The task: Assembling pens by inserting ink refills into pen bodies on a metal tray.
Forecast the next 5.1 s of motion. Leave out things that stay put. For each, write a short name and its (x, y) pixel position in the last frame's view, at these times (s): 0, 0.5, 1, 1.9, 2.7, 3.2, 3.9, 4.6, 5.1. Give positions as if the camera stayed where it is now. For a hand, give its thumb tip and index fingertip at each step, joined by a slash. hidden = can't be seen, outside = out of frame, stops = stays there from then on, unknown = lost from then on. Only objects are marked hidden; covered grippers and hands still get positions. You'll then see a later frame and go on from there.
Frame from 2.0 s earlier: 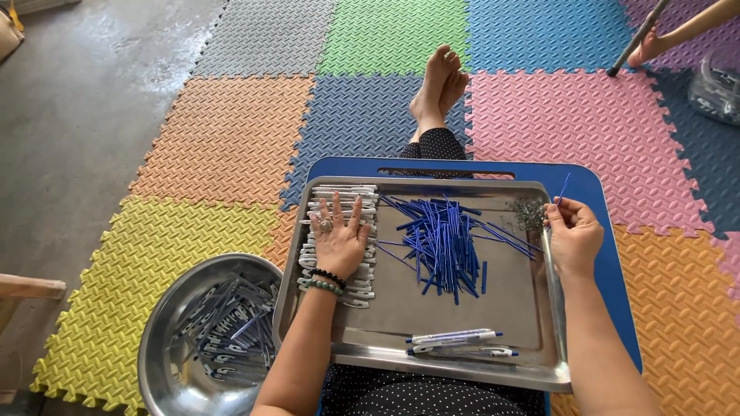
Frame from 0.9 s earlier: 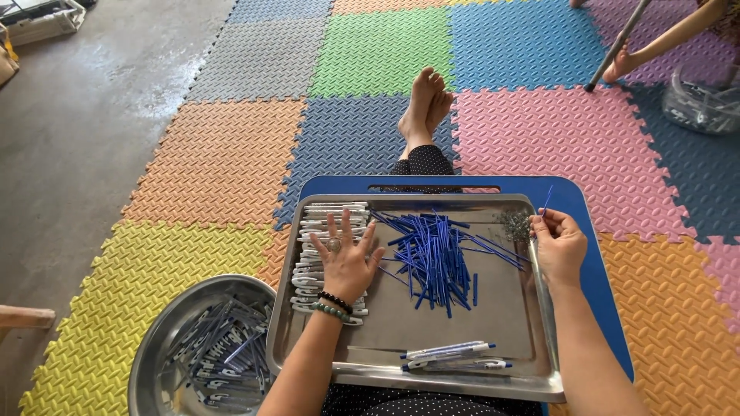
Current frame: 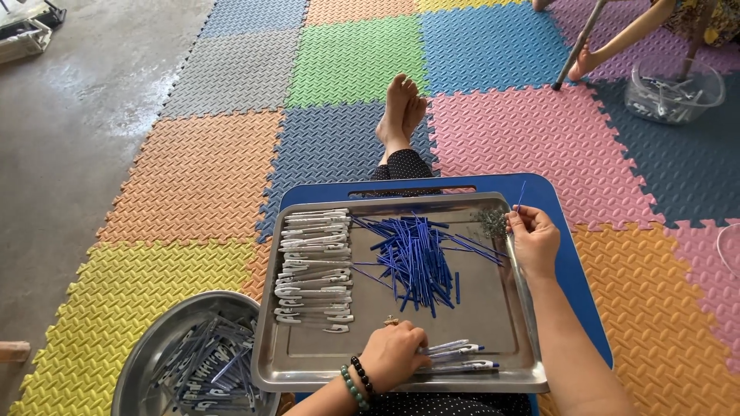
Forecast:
white and clear pen body: (432, 348) (428, 304) (409, 282) (404, 293) (405, 297) (402, 297) (412, 318) (404, 320) (401, 311)
blue ink refill: (519, 200) (523, 201) (458, 227) (434, 269) (420, 289) hidden hidden hidden hidden
left hand: (429, 361)/(421, 349) (418, 308)/(416, 312) (398, 263)/(396, 256) (391, 270)/(398, 257) (396, 274)/(398, 260) (394, 274)/(398, 259) (413, 296)/(418, 288) (404, 290)/(411, 277) (402, 279)/(407, 274)
right hand: (511, 215)/(514, 210) (518, 210)/(512, 211) (452, 237)/(450, 236) (408, 281)/(413, 276) (406, 291)/(407, 287) (420, 293)/(429, 242) (428, 264)/(419, 269) (433, 260)/(431, 267) (420, 265)/(413, 289)

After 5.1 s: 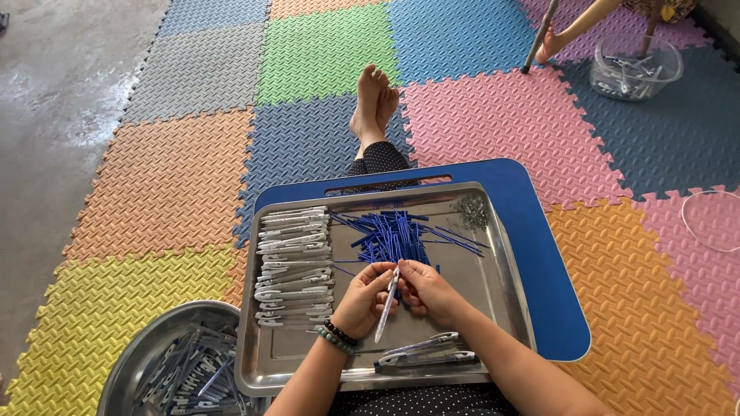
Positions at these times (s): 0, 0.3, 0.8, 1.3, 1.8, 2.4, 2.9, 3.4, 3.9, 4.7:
white and clear pen body: (387, 303) (391, 295) (379, 286) (370, 256) (375, 266) (355, 260) (273, 246) (291, 256) hidden hidden
blue ink refill: hidden hidden hidden hidden hidden (419, 249) (489, 214) (504, 208) (506, 207) (514, 208)
left hand: (386, 272)/(391, 266) (388, 268)/(395, 263) (386, 264)/(395, 256) (354, 249)/(374, 249) (380, 268)/(387, 258) (339, 261)/(351, 253) (257, 235)/(251, 230) (284, 250)/(258, 249) (344, 255)/(302, 219) (399, 314)/(397, 310)
right hand: (402, 256)/(397, 281) (401, 264)/(399, 280) (401, 261)/(398, 273) (409, 257)/(403, 262) (411, 256)/(389, 259) (422, 245)/(408, 243) (487, 210)/(481, 210) (501, 202)/(493, 203) (502, 200)/(493, 201) (511, 202)/(504, 201)

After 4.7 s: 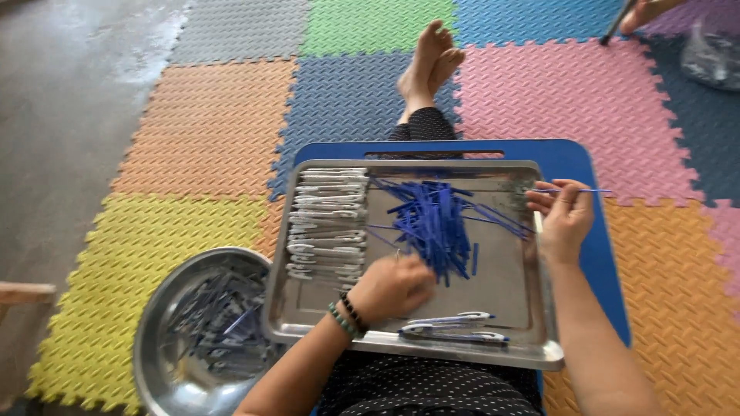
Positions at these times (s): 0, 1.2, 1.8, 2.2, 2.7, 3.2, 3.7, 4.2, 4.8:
white and clear pen body: (450, 319) (417, 228) (413, 258) (412, 256) (416, 258) (415, 256) (417, 254) (422, 272) (425, 288)
blue ink refill: (569, 191) (479, 205) (475, 219) (456, 235) (452, 237) (448, 241) (445, 246) hidden hidden
short blue pen plunger: hidden hidden hidden hidden hidden hidden hidden (437, 233) (488, 215)
left hand: (429, 288)/(427, 283) (391, 249)/(395, 240) (415, 252)/(419, 229) (412, 252)/(412, 226) (417, 255)/(418, 231) (419, 253)/(416, 232) (420, 251)/(416, 231) (423, 273)/(426, 248) (426, 290)/(436, 265)
right hand: (566, 184)/(557, 182) (463, 208)/(455, 212) (455, 219)/(450, 220) (429, 241)/(433, 236) (423, 249)/(428, 242) (421, 250)/(425, 243) (421, 242)/(422, 239) (443, 230)/(438, 227) (506, 198)/(494, 197)

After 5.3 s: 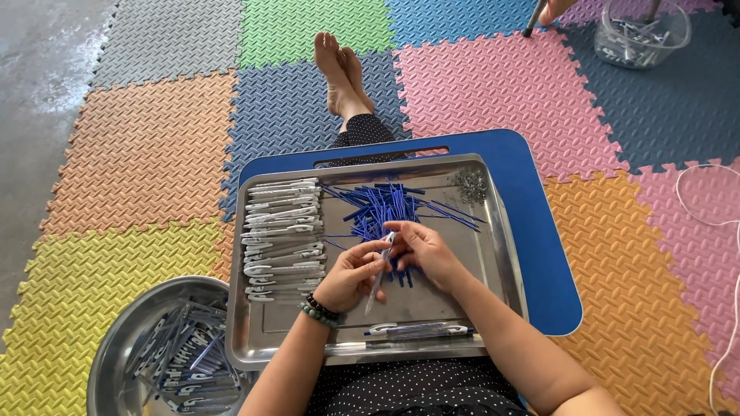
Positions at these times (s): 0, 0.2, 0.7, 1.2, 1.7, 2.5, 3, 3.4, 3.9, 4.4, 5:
white and clear pen body: (379, 273) (372, 273) (349, 270) (353, 275) (353, 274) (362, 262) (292, 265) hidden hidden hidden hidden
white and clear pen body: hidden hidden hidden hidden hidden hidden (418, 322) (418, 322) (416, 315) (425, 327) (386, 286)
white and clear pen with blue button: hidden hidden hidden hidden hidden hidden (434, 329) (434, 329) (434, 329) (439, 332) (408, 301)
blue ink refill: hidden hidden (394, 241) (400, 236) (459, 190) (510, 180) (512, 176) (509, 172) (507, 175) (506, 177) (475, 212)
left hand: (380, 262)/(385, 242) (373, 254)/(377, 248) (354, 249)/(361, 251) (358, 252)/(363, 254) (359, 252)/(365, 253) (362, 248)/(364, 228) (296, 273)/(301, 265) (387, 311)/(383, 309) (390, 318)/(389, 311) (413, 341)/(413, 328) (372, 302)/(370, 297)
right hand: (404, 222)/(386, 224) (403, 226)/(380, 229) (408, 228)/(401, 222) (403, 234)/(389, 226) (464, 184)/(460, 179) (507, 175)/(503, 179) (510, 170)/(504, 174) (505, 170)/(502, 172) (504, 173)/(501, 176) (503, 175)/(500, 178) (482, 229)/(465, 210)

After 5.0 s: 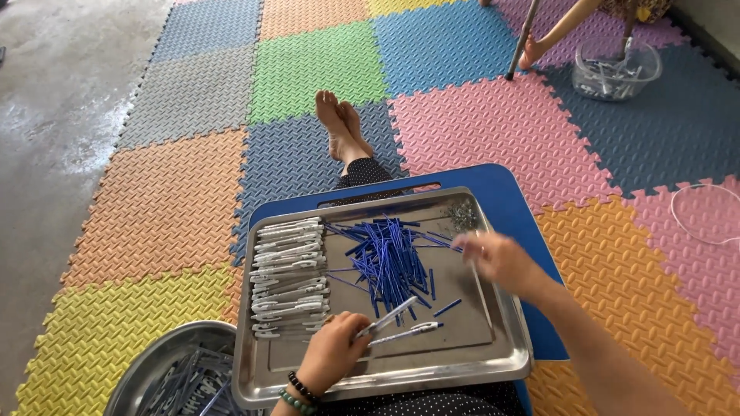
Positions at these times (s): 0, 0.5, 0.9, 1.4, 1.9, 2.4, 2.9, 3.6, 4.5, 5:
white and clear pen body: (383, 320) (355, 293) (352, 274) (377, 290) (378, 285) (378, 292) (380, 291) (381, 292) (395, 313) (396, 324)
blue ink refill: (462, 244) (432, 291) (427, 268) (421, 236) (417, 252) (409, 263) (406, 267) (402, 278) hidden hidden
left hand: (370, 338)/(368, 333) (340, 313)/(340, 300) (325, 261)/(330, 257) (371, 279)/(361, 249) (377, 286)/(373, 254) (374, 289)/(370, 263) (376, 288)/(371, 264) (380, 291)/(373, 266) (396, 311)/(398, 290) (397, 321)/(404, 303)
right hand: (470, 259)/(453, 241) (435, 300)/(437, 296) (408, 247)/(405, 255) (407, 250)/(402, 255) (394, 269)/(395, 263) (380, 274)/(385, 268) (378, 281)/(382, 273) (382, 287)/(382, 280) (397, 268)/(400, 277) (417, 244)/(408, 252)

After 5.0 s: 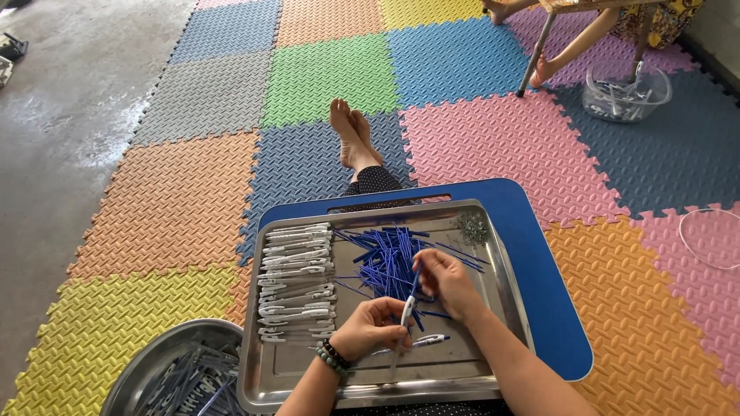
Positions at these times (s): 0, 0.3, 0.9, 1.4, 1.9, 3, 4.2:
white and clear pen body: (401, 334) (398, 335) (396, 324) (379, 328) (370, 322) hidden hidden
blue ink refill: hidden hidden hidden (407, 283) (469, 222) (502, 209) (499, 212)
short blue pen plunger: (416, 281) (444, 256) hidden hidden (428, 334) stops
left hand: (403, 331)/(410, 313) (400, 330)/(412, 295) (397, 318)/(397, 281) (385, 309)/(391, 302) (375, 299)/(378, 293) (312, 239)/(321, 230) (325, 252)/(303, 236)
right hand: (426, 254)/(416, 262) (452, 241)/(440, 242) (402, 283)/(395, 284) (413, 268)/(408, 274) (467, 220)/(465, 222) (494, 207)/(492, 210) (493, 209)/(492, 214)

